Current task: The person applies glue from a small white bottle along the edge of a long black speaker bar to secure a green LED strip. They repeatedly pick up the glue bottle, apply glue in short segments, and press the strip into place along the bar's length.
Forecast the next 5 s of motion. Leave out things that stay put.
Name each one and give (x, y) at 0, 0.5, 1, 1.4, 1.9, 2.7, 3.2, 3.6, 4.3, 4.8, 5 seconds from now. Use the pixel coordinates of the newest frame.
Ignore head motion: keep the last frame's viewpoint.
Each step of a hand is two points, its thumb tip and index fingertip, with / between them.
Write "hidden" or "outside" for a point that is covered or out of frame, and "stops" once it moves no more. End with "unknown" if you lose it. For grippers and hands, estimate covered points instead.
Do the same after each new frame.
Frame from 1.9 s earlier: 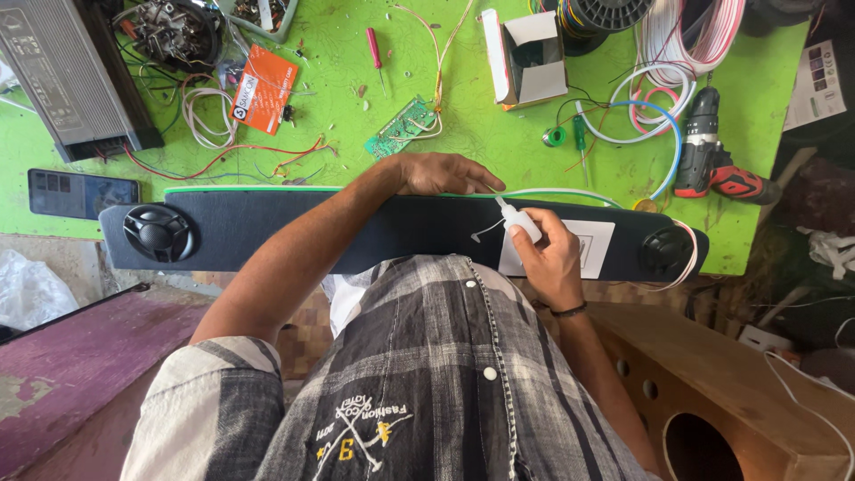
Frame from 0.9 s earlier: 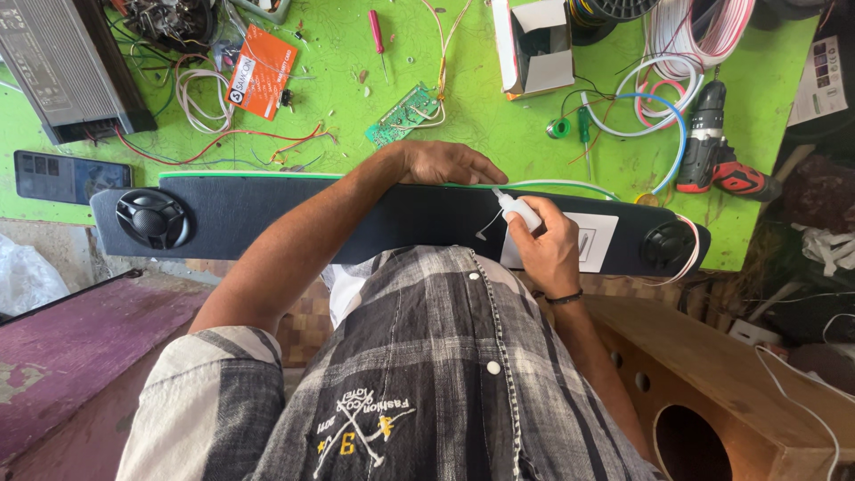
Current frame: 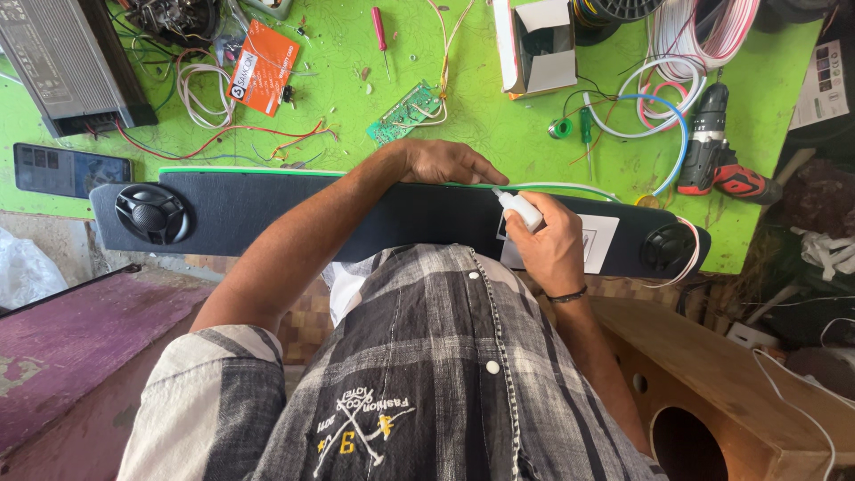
small white glue bottle: (522, 211) (539, 209) (529, 209) (521, 210) (538, 214) (544, 209) (539, 205) (544, 214) (549, 229) (520, 243) (516, 249)
green LED strip: (489, 186) (490, 185) (490, 186) (488, 185) (490, 185) (495, 186) (497, 189) (498, 190) (486, 193) (483, 203) (484, 203)
left hand: (477, 186)/(500, 183) (474, 186)/(501, 184) (474, 186)/(500, 182) (475, 185)/(499, 183) (474, 186)/(500, 183) (479, 191)/(502, 178) (481, 191)/(499, 183) (481, 193)/(499, 186) (505, 194)/(497, 197) (510, 200)/(508, 207) (510, 199)/(504, 207)
right hand: (509, 212)/(521, 195) (530, 211)/(534, 196) (520, 210)/(528, 193) (508, 212)/(523, 191) (531, 216)/(536, 200) (539, 211)/(546, 194) (538, 212)/(540, 192) (543, 221)/(545, 201) (548, 236)/(547, 217) (516, 248)/(523, 232) (512, 253)/(521, 236)

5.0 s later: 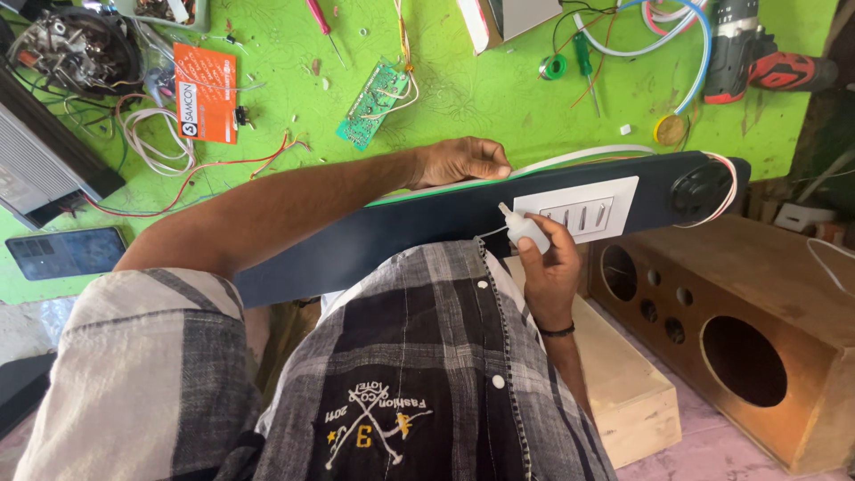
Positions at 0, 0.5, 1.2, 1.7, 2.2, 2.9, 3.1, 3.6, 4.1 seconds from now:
small white glue bottle: (525, 232) (522, 225) (520, 226) (520, 227) (525, 226) (528, 225) (526, 225) (506, 215) (506, 212)
right hand: (521, 239)/(527, 217) (518, 232)/(526, 210) (515, 233)/(523, 211) (516, 234)/(524, 212) (521, 235)/(527, 212) (523, 234)/(532, 211) (522, 234)/(530, 211) (499, 219)/(510, 197) (498, 216)/(511, 195)

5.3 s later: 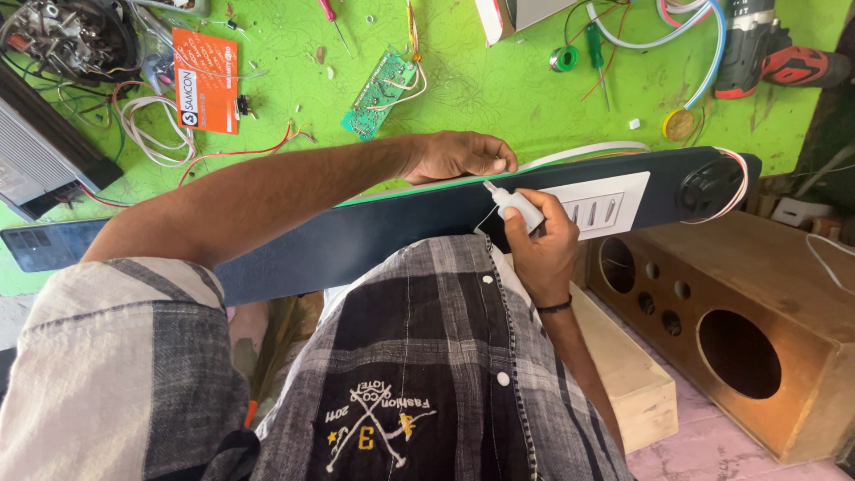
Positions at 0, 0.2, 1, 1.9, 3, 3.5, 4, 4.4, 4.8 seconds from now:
small white glue bottle: (517, 210) (514, 210) (517, 213) (507, 83) (494, 61) stops
green LED strip: (481, 178) (481, 176) (481, 178) (479, 176) (495, 178) (495, 180) (503, 174) (499, 170) (494, 168)
left hand: (507, 167)/(514, 176) (507, 166)/(515, 175) (498, 166)/(514, 177) (489, 178)/(504, 172) (469, 210)/(479, 182) (491, 197)/(480, 177) (493, 197)/(485, 167) (495, 192)/(485, 170) (500, 194)/(447, 150)
right hand: (511, 210)/(520, 194) (504, 209)/(518, 194) (522, 213)/(522, 201) (506, 95)/(506, 65) (523, 184)/(514, 174) (524, 188)/(507, 172) (527, 178)/(520, 165) (528, 180)/(512, 162) (526, 178)/(510, 160)

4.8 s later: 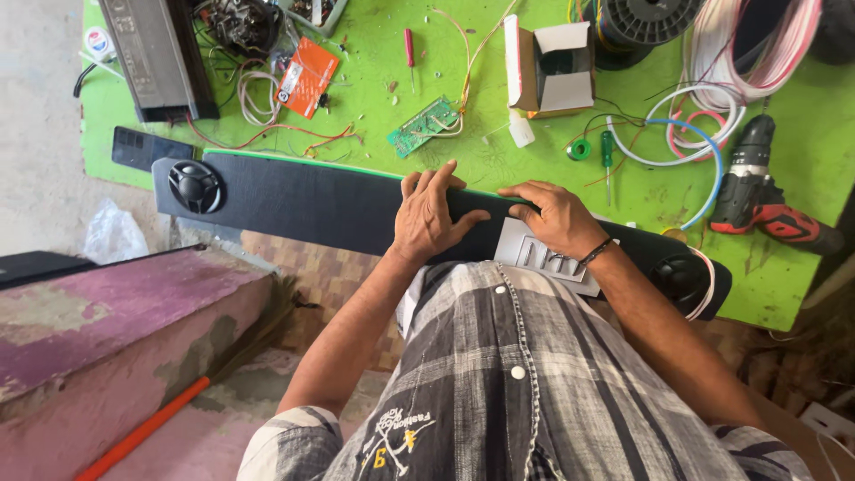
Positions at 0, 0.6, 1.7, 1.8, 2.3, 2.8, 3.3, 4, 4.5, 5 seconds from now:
green LED strip: (486, 194) (492, 201) (504, 202) (504, 201) (520, 206) (511, 204) (515, 199) (509, 199) (493, 193) (486, 193)
left hand: (486, 218)/(452, 162) (489, 223)/(481, 181) (513, 231)/(497, 195) (516, 233)/(497, 195) (505, 224)/(502, 196) (497, 221)/(505, 212) (509, 214)/(508, 194) (505, 217)/(499, 195) (495, 214)/(482, 173) (462, 203)/(455, 167)
right hand: (512, 213)/(503, 194) (511, 218)/(502, 201) (514, 208)/(511, 199) (514, 207)/(510, 196) (537, 213)/(533, 203) (610, 217)/(601, 207) (576, 168)/(577, 146) (525, 206)/(516, 193) (516, 201)/(501, 190) (514, 198)/(504, 192)

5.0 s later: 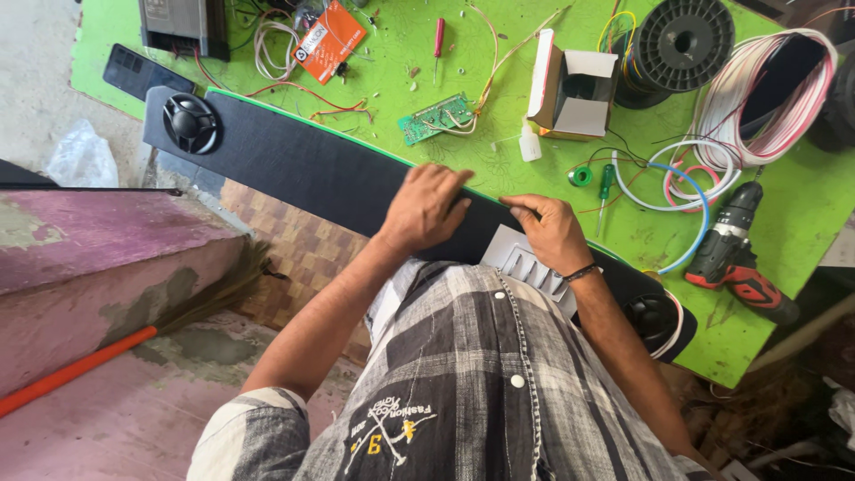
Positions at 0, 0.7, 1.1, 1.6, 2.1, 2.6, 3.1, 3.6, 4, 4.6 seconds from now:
green LED strip: (486, 198) (482, 198) (482, 197) (502, 202) (513, 211) (518, 213) (516, 211) (515, 209) (520, 210) (530, 217)
left hand: (461, 202)/(462, 165) (448, 208)/(454, 180) (456, 182)/(452, 182) (484, 210)/(492, 197) (490, 222)/(505, 200) (498, 207)/(502, 201) (499, 208)/(504, 203) (504, 205)/(506, 202) (509, 210)/(517, 206) (510, 211)/(522, 209)
right hand: (512, 208)/(504, 200) (513, 208)/(503, 200) (511, 210)/(503, 201) (512, 209)/(507, 199) (530, 221)/(527, 213) (545, 228)/(539, 217) (537, 223)/(533, 214) (530, 217)/(527, 212) (540, 220)/(538, 211) (612, 259)/(608, 249)

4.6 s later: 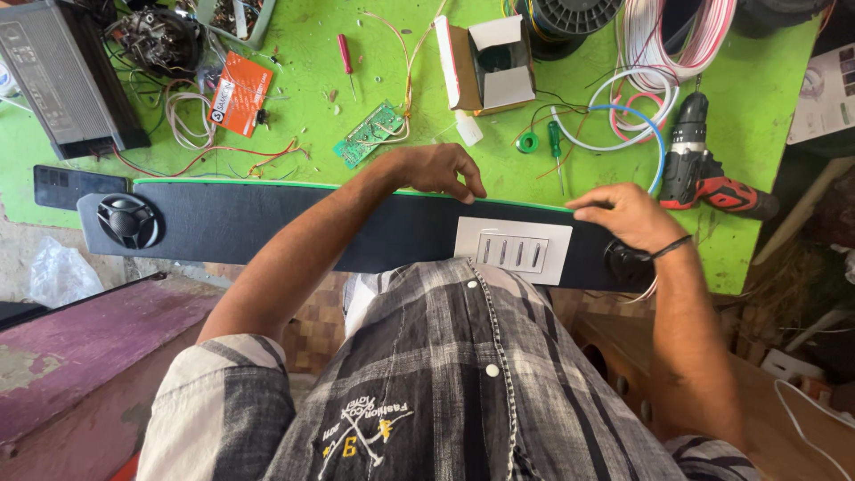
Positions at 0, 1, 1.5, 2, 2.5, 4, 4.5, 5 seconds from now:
small white glue bottle: (468, 128) (513, 138) (534, 238) (512, 209) (506, 210) (502, 212) (516, 209) (500, 216)
green LED strip: (489, 200) (491, 199) (487, 197) (473, 195) stops
right hand: (580, 215)/(574, 206) (505, 159)/(524, 141) (551, 241)/(543, 225) (506, 213)/(516, 198) (498, 211)/(512, 197) (490, 215)/(507, 199) (508, 213)/(521, 198) (490, 224)/(502, 204)

